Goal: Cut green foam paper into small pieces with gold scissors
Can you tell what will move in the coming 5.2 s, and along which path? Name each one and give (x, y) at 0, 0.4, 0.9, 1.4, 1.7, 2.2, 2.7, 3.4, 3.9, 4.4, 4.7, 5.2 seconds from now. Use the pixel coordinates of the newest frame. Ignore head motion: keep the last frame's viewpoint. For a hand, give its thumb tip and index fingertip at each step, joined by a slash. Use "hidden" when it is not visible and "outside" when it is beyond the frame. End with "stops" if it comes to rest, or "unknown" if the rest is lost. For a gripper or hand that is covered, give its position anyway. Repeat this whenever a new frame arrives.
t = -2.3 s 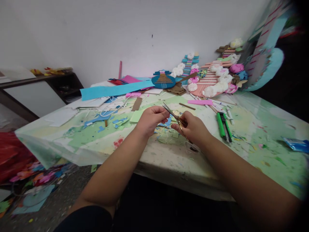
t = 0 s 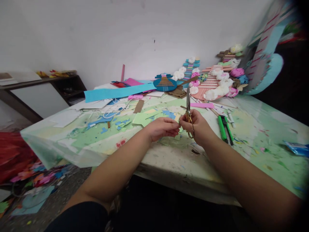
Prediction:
gold scissors: (188, 114) (187, 115) (179, 122) (179, 122) (178, 122) (179, 122) (180, 122) (186, 117) (190, 114) stops
small green foam piece: (180, 126) (176, 121) (169, 113) (171, 114) (169, 113) (169, 113) (169, 113) (171, 115) (178, 120) stops
left hand: (180, 125)/(180, 127) (177, 120)/(175, 123) (171, 116)/(169, 119) (172, 116)/(171, 119) (171, 115)/(170, 119) (171, 115)/(170, 119) (172, 116)/(170, 120) (172, 114)/(171, 118) (176, 120)/(176, 124) (176, 121)/(178, 120) (177, 121)/(179, 121) (177, 122)/(180, 118)
right hand: (181, 122)/(186, 118) (180, 121)/(185, 119) (175, 128)/(184, 127) (175, 127)/(185, 127) (175, 128)/(184, 127) (174, 128)/(184, 127) (174, 129)/(185, 126) (177, 122)/(184, 122) (180, 119)/(183, 119) (180, 121)/(182, 122) stops

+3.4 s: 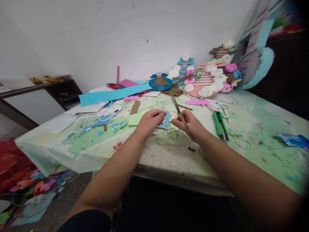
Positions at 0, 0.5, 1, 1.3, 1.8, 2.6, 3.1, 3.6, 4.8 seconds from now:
gold scissors: (180, 115) (184, 112) (182, 112) (182, 112) (183, 112) (184, 111) (176, 117) (173, 120) (173, 119)
small green foam piece: (166, 114) (172, 119) (173, 118) (173, 118) (173, 118) (174, 119) (165, 111) (166, 112) (167, 114)
left hand: (166, 113)/(166, 117) (171, 119)/(171, 123) (171, 120)/(173, 119) (171, 120)/(174, 120) (172, 121)/(174, 117) (175, 123)/(173, 121) (166, 113)/(164, 112) (167, 112)/(167, 114) (167, 113)/(166, 114)
right hand: (172, 121)/(179, 120) (175, 117)/(178, 117) (174, 120)/(177, 120) (174, 119)/(175, 120) (174, 118)/(175, 120) (176, 118)/(179, 118) (172, 119)/(177, 123) (167, 126)/(175, 125) (168, 125)/(177, 124)

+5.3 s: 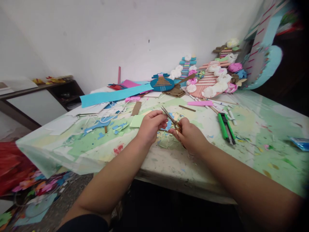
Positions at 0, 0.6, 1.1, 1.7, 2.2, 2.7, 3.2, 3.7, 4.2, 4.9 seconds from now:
gold scissors: (175, 122) (175, 124) (186, 120) (188, 116) (189, 114) (178, 123) stops
small green foam piece: (166, 115) (163, 113) (170, 119) (175, 122) (175, 120) (170, 117) (169, 119) (169, 117) (168, 116) (165, 115)
left hand: (167, 117)/(166, 118) (163, 116)/(164, 119) (170, 118)/(168, 122) (176, 124)/(174, 126) (177, 124)/(171, 124) (171, 119)/(171, 120) (170, 119)/(171, 121) (171, 117)/(171, 121) (171, 116)/(168, 122) (168, 118)/(167, 122)
right hand: (170, 130)/(178, 128) (170, 131)/(179, 127) (175, 124)/(180, 124) (177, 123)/(183, 119) (179, 122)/(180, 120) (171, 130)/(180, 126) (170, 132)/(178, 128) (170, 129)/(179, 127) (171, 129)/(179, 128) (172, 131)/(182, 126)

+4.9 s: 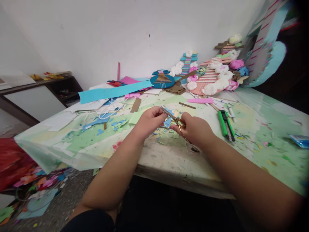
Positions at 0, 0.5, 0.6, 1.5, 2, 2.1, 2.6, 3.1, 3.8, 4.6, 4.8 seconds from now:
gold scissors: (176, 119) (187, 114) (187, 113) (191, 109) (193, 110) (197, 108) (189, 111) (186, 119) (177, 115) stops
small green foam piece: (164, 111) (159, 110) (155, 108) hidden hidden hidden hidden hidden hidden hidden hidden
small green foam piece: hidden hidden hidden hidden (179, 130) (178, 130) (170, 115) (170, 117) (172, 121) (175, 119) (175, 119)
left hand: (168, 114)/(166, 118) (158, 112)/(159, 113) (154, 111)/(157, 111) (142, 117)/(141, 115) (178, 139)/(178, 135) (179, 139)/(177, 136) (172, 115)/(171, 116) (172, 118)/(170, 118) (175, 118)/(176, 119) (175, 121)/(176, 120) (175, 121)/(176, 120)
right hand: (171, 127)/(182, 123) (177, 116)/(186, 117) (179, 115)/(187, 115) (184, 111)/(191, 114) (186, 109)/(191, 112) (190, 107)/(192, 111) (179, 115)/(185, 114) (187, 124)/(191, 123) (177, 125)/(172, 124) (177, 120)/(181, 123) (177, 120)/(180, 124)

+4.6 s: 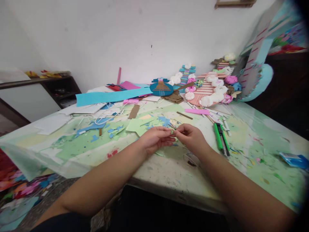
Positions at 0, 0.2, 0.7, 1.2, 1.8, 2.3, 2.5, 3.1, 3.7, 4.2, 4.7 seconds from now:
gold scissors: (174, 126) (174, 126) (174, 126) (174, 126) (174, 126) (174, 126) (174, 126) (174, 126) (184, 133) (183, 132) (176, 128)
small green foam piece: (173, 131) (172, 131) (173, 131) (173, 130) (173, 133) (173, 133) (173, 131) (174, 129) (167, 128) (167, 125) (165, 124)
left hand: (173, 133)/(173, 132) (172, 134)/(174, 132) (174, 133)/(174, 133) (175, 131)/(173, 132) (173, 133)/(172, 139) (174, 134)/(171, 141) (174, 135)/(173, 141) (177, 134)/(175, 134) (169, 126)/(167, 128) (170, 125)/(169, 127) (166, 122)/(166, 126)
right hand: (175, 132)/(179, 136) (174, 132)/(178, 136) (174, 131)/(177, 134) (175, 131)/(175, 134) (175, 132)/(176, 137) (175, 133)/(177, 137) (175, 133)/(176, 137) (177, 126)/(177, 132) (185, 132)/(190, 132) (184, 135)/(188, 138) (170, 139)/(177, 133)

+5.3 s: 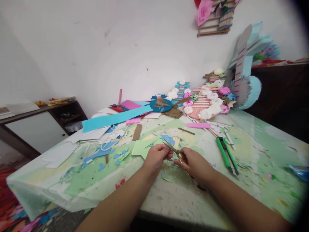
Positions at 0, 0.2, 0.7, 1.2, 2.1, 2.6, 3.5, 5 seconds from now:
gold scissors: (177, 152) (177, 151) (182, 149) (178, 152) stops
left hand: (171, 147)/(171, 151) (171, 146)/(172, 150) (168, 145)/(168, 143) (169, 146)/(167, 143) (170, 146)/(168, 149) (170, 148)/(169, 149) (171, 147)/(169, 147) (168, 146)/(169, 150)
right hand: (176, 162)/(181, 160) (177, 161)/(184, 160) (178, 154)/(184, 155) (178, 160)/(183, 157) (175, 162)/(182, 162) (176, 163)/(184, 161) (175, 159)/(183, 160) (174, 162)/(183, 158)

